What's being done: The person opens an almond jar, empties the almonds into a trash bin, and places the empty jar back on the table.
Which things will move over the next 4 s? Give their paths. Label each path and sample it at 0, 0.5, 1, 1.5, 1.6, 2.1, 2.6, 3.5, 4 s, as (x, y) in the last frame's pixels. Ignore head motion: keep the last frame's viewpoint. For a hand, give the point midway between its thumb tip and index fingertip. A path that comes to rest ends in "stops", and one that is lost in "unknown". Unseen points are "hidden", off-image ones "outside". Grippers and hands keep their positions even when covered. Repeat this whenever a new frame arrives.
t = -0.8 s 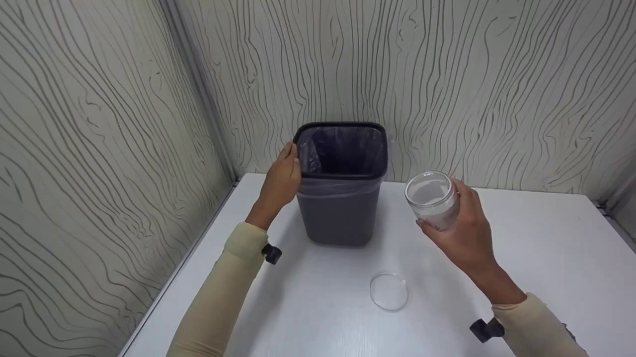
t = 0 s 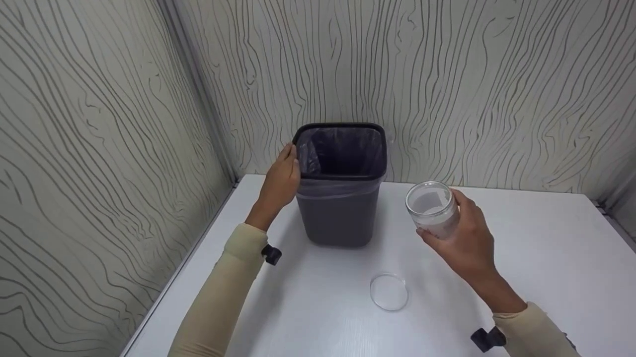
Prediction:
clear empty almond jar: (433, 209) (435, 214) (437, 223) (437, 232) (437, 235) (437, 249) (440, 259) (435, 272) (433, 271)
right hand: (442, 220) (443, 224) (446, 234) (446, 243) (447, 245) (447, 256) (449, 266) (444, 278) (445, 275)

